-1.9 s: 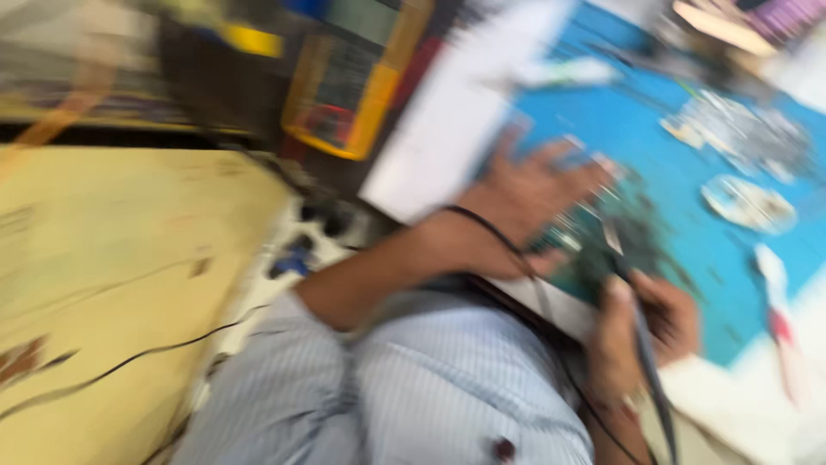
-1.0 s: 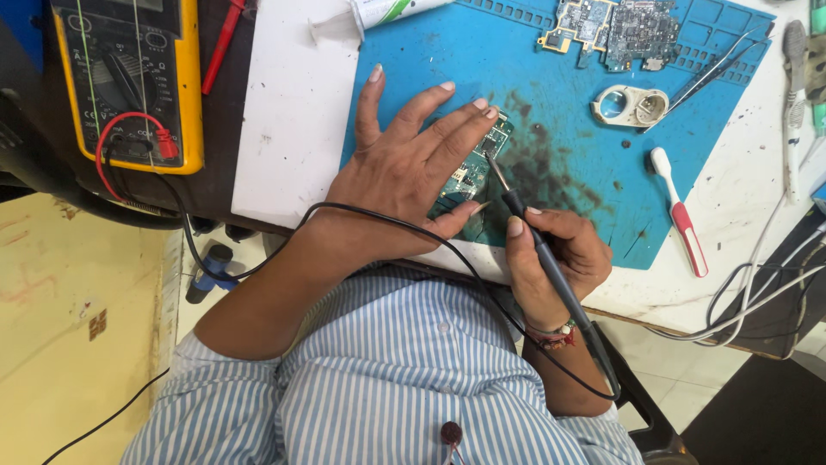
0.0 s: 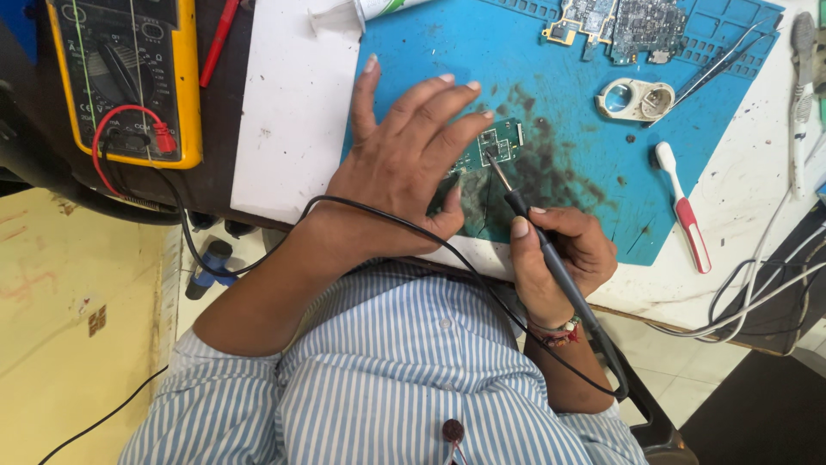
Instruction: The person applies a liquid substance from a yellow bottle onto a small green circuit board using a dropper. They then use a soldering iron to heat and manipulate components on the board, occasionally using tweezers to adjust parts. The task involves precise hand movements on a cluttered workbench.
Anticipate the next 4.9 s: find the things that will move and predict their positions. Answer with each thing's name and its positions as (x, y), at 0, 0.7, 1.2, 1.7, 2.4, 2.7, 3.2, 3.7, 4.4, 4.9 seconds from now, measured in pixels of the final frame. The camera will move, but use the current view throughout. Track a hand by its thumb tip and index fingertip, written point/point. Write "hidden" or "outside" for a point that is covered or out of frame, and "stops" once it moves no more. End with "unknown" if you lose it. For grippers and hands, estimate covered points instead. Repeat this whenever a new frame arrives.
left hand: (452, 193)/(481, 118) (462, 188)/(463, 138) stops

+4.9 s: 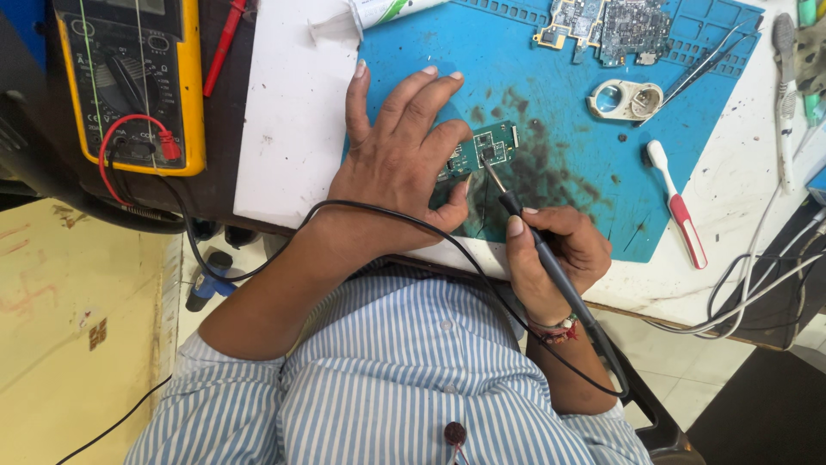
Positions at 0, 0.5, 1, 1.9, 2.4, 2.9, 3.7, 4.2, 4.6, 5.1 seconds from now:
left hand: (459, 187)/(457, 138) (459, 187)/(457, 138) (457, 187)/(455, 139) (459, 187)/(457, 139) (459, 188)/(457, 139) (463, 182)/(436, 134) (468, 219)/(453, 120) (467, 211)/(458, 146) stops
right hand: (519, 219)/(531, 216) (520, 219)/(530, 216) (517, 220)/(529, 218) (517, 221)/(529, 218) (519, 220)/(529, 218) (541, 220)/(557, 215) (516, 217)/(530, 212) stops

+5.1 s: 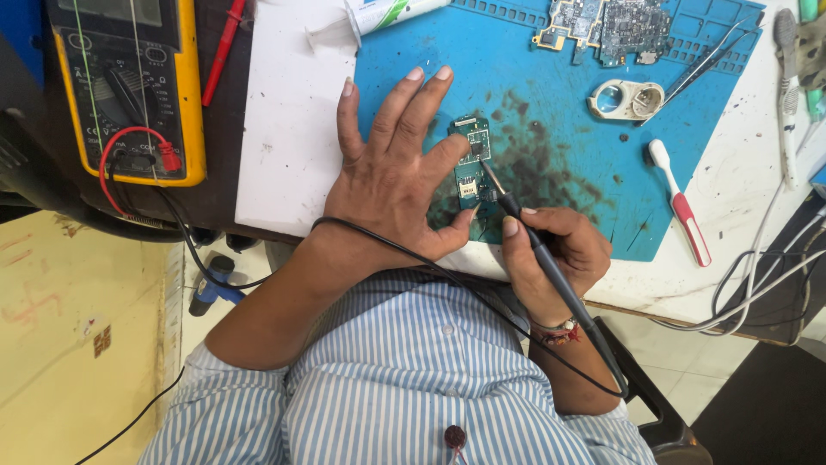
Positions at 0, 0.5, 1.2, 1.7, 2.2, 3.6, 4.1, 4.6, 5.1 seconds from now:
soldering iron: (554, 274) (552, 273) (552, 272) (552, 272) (554, 274) (552, 273) (554, 272) (568, 277) (570, 280)
right hand: (514, 219)/(529, 215) (512, 219)/(527, 214) (513, 219)/(526, 214) (513, 218)/(526, 214) (514, 218)/(527, 214) (513, 218)/(526, 214) (516, 219)/(531, 215) (533, 221)/(547, 218) (534, 228)/(549, 227)

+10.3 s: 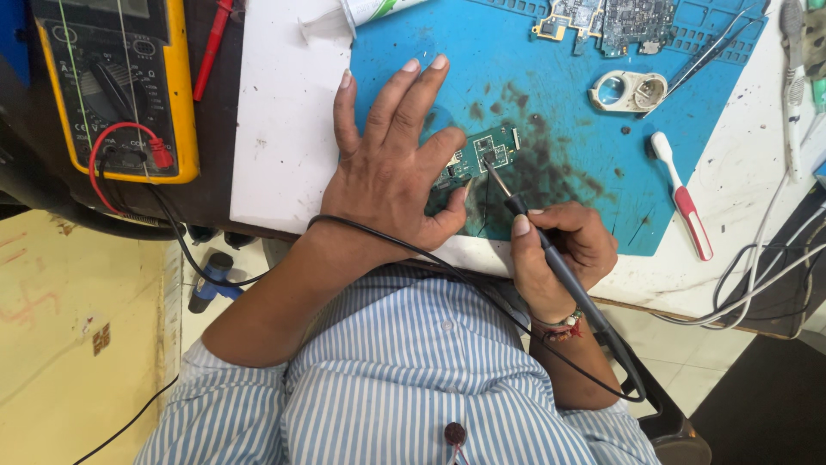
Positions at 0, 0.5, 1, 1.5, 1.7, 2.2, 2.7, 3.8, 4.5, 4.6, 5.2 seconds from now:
left hand: (460, 193)/(450, 149) (460, 192)/(451, 148) (460, 192)/(451, 148) (460, 192)/(451, 148) (459, 191)/(450, 149) (473, 219)/(441, 199) (481, 226)/(456, 116) (475, 222)/(459, 154) stops
right hand: (527, 218)/(540, 218) (526, 218)/(538, 220) (525, 219)/(537, 219) (525, 218)/(539, 219) (531, 220)/(544, 220) (552, 218)/(567, 209) (532, 216)/(549, 214) (516, 215)/(530, 215) stops

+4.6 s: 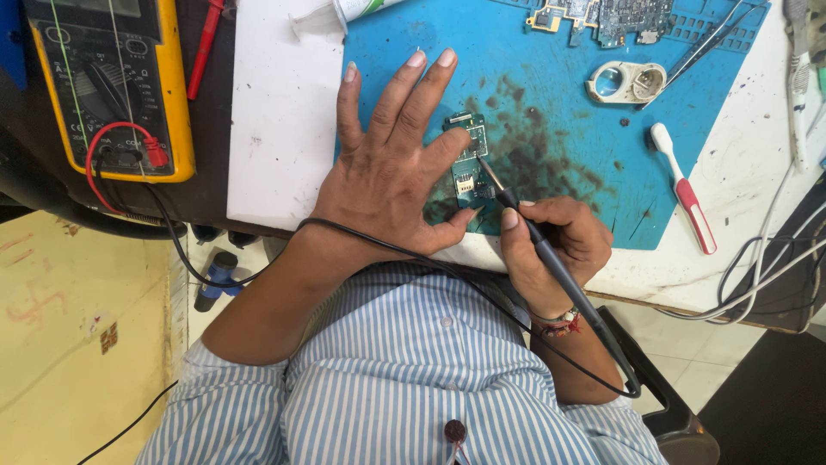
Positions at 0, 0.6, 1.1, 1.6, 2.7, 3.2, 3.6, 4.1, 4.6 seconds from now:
soldering iron: (556, 267) (556, 267) (553, 265) (555, 267) (556, 267) (557, 268) (556, 267) (568, 265) (572, 260)
left hand: (472, 212)/(452, 149) (472, 214)/(452, 149) (472, 213)/(452, 148) (473, 214)/(454, 149) (472, 213)/(453, 150) (474, 213)/(452, 151) (473, 213)/(453, 151) (476, 216)/(450, 143) (461, 214)/(460, 109)
right hand: (514, 210)/(528, 210) (516, 210)/(528, 209) (514, 208)/(529, 208) (515, 209)/(528, 209) (515, 209)/(528, 209) (516, 208)/(527, 208) (516, 209)/(528, 209) (536, 210)/(552, 206) (542, 210)/(564, 204)

